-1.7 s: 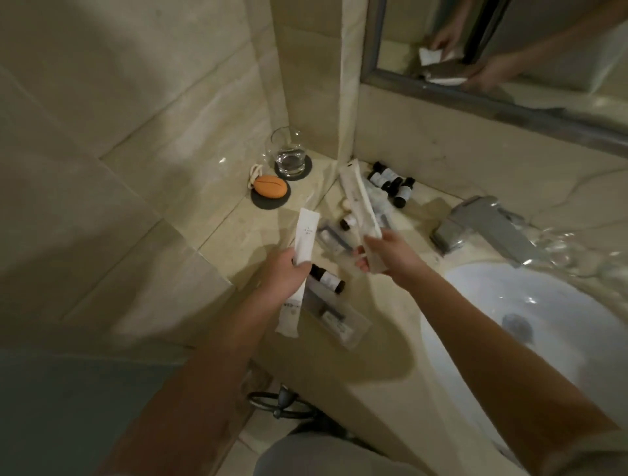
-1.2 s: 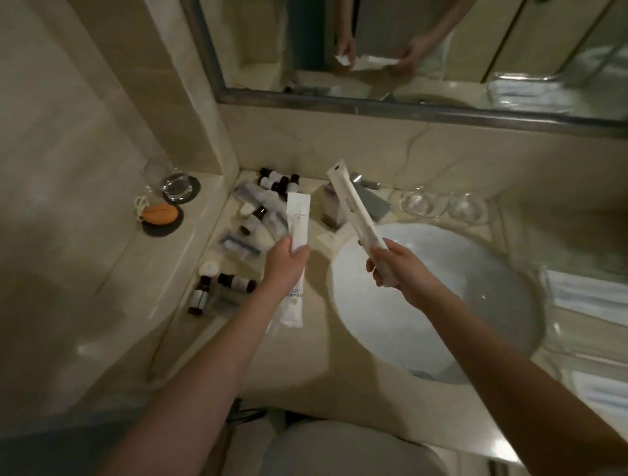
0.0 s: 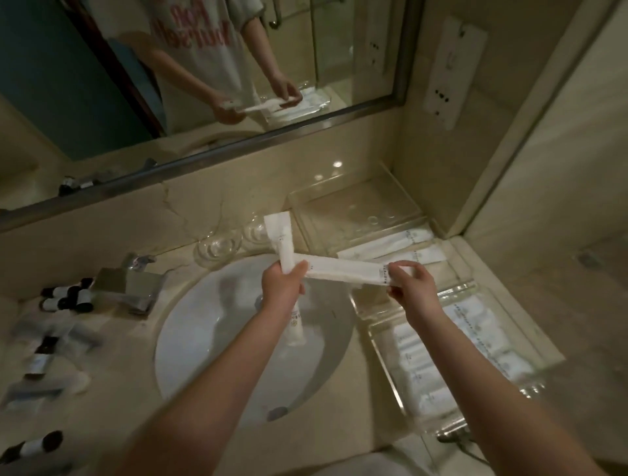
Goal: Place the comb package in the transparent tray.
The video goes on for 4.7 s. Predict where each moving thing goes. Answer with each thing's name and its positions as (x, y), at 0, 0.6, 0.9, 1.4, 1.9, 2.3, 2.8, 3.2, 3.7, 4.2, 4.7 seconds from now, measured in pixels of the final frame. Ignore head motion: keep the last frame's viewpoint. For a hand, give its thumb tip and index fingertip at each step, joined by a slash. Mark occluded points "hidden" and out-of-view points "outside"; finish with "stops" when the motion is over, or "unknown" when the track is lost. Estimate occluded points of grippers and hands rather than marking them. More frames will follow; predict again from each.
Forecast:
white comb package: (287, 275) (353, 258) (350, 254) (343, 252) (368, 267) (384, 236) (373, 267) (407, 264) (410, 286) (400, 290) (400, 290)
white comb package: (348, 271) (396, 276) (395, 279) (389, 274) (395, 274) stops
left hand: (304, 262)/(302, 269) (353, 272)/(344, 275) (349, 268)/(340, 274) (347, 266)/(340, 270) (386, 272)/(380, 274) (358, 248)/(352, 249) (376, 268)/(374, 272) (388, 279)/(383, 278) (381, 294)/(378, 283) (376, 290)/(368, 259) (376, 287)/(367, 262)
right hand: (388, 267)/(392, 267) (429, 264)/(446, 251) (419, 279)/(422, 267) (414, 275)/(413, 268) (391, 234)/(392, 236) (416, 249)/(415, 250) (415, 241)/(425, 221) (444, 233)/(447, 237) (457, 268)/(456, 264) (428, 271)/(434, 248) (407, 268)/(411, 242)

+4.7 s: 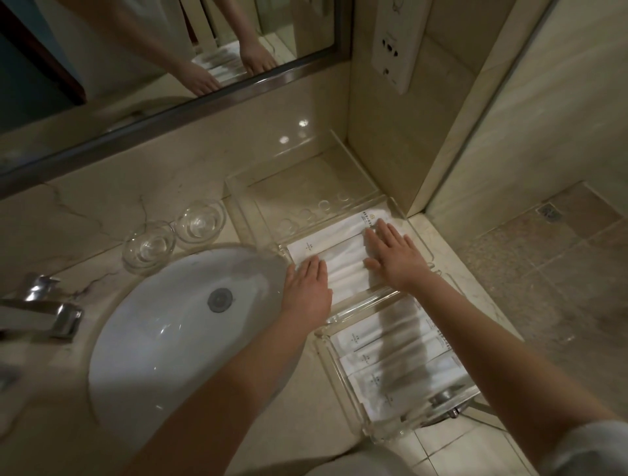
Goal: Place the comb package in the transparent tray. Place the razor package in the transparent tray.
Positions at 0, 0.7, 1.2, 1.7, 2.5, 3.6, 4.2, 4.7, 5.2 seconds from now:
translucent razor package: hidden hidden hidden outside outside outside outside outside (110, 357)
translucent razor package: hidden hidden hidden outside outside outside outside outside (205, 319)
left hand: (330, 284)/(321, 254) (328, 296)/(326, 271) (286, 284)/(282, 254) (96, 394)/(88, 367) outside outside outside outside (126, 344)/(122, 336)
right hand: (365, 258)/(369, 227) (396, 262)/(384, 248) (338, 277)/(332, 245) (150, 381)/(137, 348) outside outside outside outside (205, 333)/(197, 329)

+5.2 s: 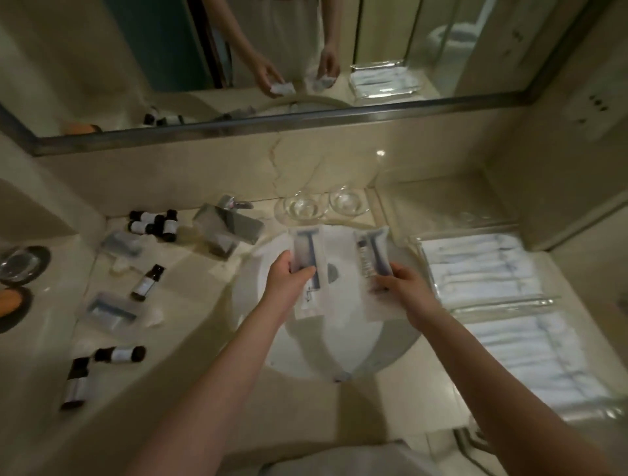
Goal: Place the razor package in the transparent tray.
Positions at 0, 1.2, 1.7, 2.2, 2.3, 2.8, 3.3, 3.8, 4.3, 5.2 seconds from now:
translucent razor package: (310, 272) (449, 205) (461, 200) (473, 201) stops
translucent razor package: (378, 270) (490, 197) (488, 195) (493, 193) (493, 193) (500, 201) stops
translucent razor package: (118, 313) (118, 313) (118, 313) (118, 313) (118, 313) (118, 313) (118, 313) (118, 313) (118, 313) (99, 301)
left hand: (313, 269)/(308, 262) (451, 204)/(435, 196) (467, 206)/(447, 190) (477, 209)/(464, 199) (479, 210)/(465, 201) (463, 204)/(446, 189) (407, 236)/(398, 212) (243, 307)/(231, 292) (101, 338)/(85, 333) (103, 299)/(83, 300)
right hand: (374, 281)/(371, 275) (492, 206)/(502, 194) (492, 209)/(496, 194) (498, 207)/(501, 193) (498, 208)/(503, 194) (495, 210)/(503, 204) (438, 251)/(443, 231) (286, 304)/(283, 280) (165, 309)/(160, 280) (138, 241)/(142, 226)

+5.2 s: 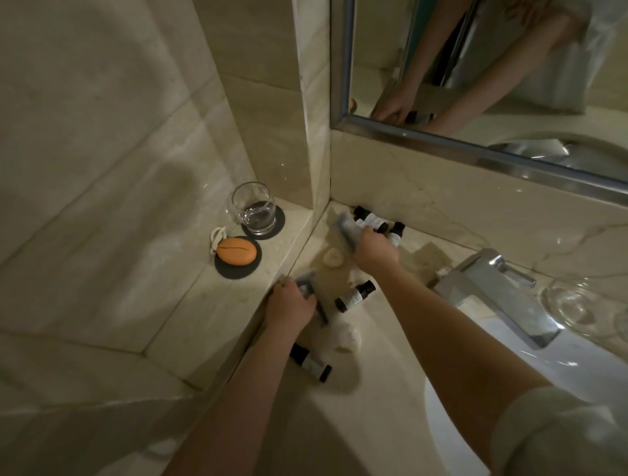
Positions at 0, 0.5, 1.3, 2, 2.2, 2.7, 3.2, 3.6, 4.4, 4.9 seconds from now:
translucent razor package: (348, 232) (321, 267) (253, 297) (311, 322) (374, 340) (576, 428) outside outside outside outside
translucent razor package: (312, 295) (315, 317) (309, 286) (392, 314) (476, 371) outside outside outside outside outside
left hand: (313, 293)/(293, 280) (310, 245)/(313, 250) (254, 270)/(252, 267) (318, 288)/(314, 293) (386, 308)/(381, 316) (626, 405)/(603, 401) outside outside outside outside
right hand: (362, 247)/(368, 230) (332, 274)/(344, 284) (305, 296)/(313, 285) (379, 321)/(388, 316) (458, 359)/(459, 345) outside outside outside outside outside

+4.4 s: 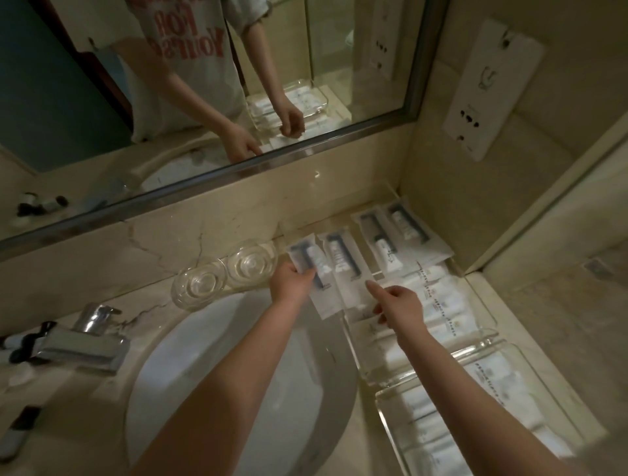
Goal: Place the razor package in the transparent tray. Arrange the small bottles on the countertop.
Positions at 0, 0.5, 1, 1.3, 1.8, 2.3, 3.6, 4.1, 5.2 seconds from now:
translucent razor package: (347, 265) (354, 258) (350, 252) stops
small dark bottle with white label: hidden hidden hidden hidden hidden hidden outside outside (249, 264)
small dark bottle with white label: hidden hidden hidden hidden hidden hidden outside outside (309, 252)
left hand: (313, 268)/(307, 274) (311, 270)/(307, 273) (314, 264)/(307, 269) (318, 262)/(295, 252) (340, 276)/(321, 242) (294, 295)/(282, 268) outside outside (260, 275)/(242, 269)
right hand: (367, 281)/(373, 300) (369, 271)/(364, 281) (371, 262)/(379, 275) (377, 246)/(388, 234) (375, 245)/(385, 217) (331, 290)/(334, 267) outside outside (302, 265)/(309, 258)

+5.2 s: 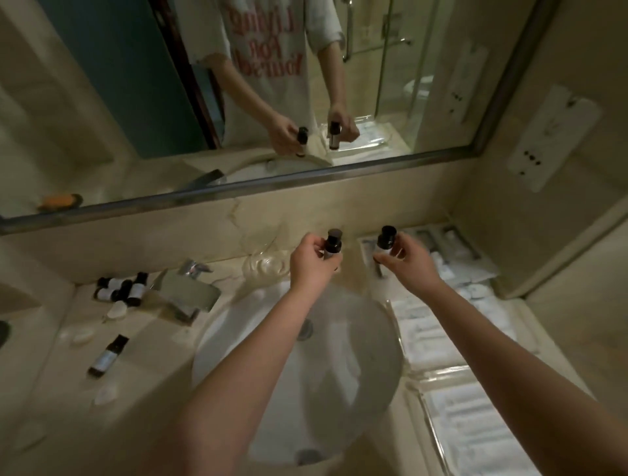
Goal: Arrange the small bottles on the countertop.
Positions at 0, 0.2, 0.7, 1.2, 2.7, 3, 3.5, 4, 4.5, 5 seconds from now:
small dark bottle with white label: (332, 245) (349, 219) (357, 218) stops
small dark bottle with white label: (385, 242) (392, 221) (384, 217) (383, 217) (384, 216) (383, 217) (380, 216) (377, 214) (377, 213) (375, 220)
left hand: (341, 255)/(328, 247) (356, 231)/(345, 222) (363, 228)/(352, 219) (362, 210)/(349, 203) (363, 213)/(358, 211) (363, 214)/(356, 212) (361, 214)/(358, 208) (359, 212)/(354, 208) (359, 211)/(350, 204) (319, 230)/(308, 217)
right hand: (376, 253)/(383, 248) (383, 229)/(388, 226) (378, 223)/(378, 216) (390, 213)/(380, 194) (379, 209)/(385, 206) (384, 212)/(377, 204) (380, 212)/(377, 207) (378, 207)/(373, 205) (378, 204)/(372, 196) (357, 226)/(356, 208)

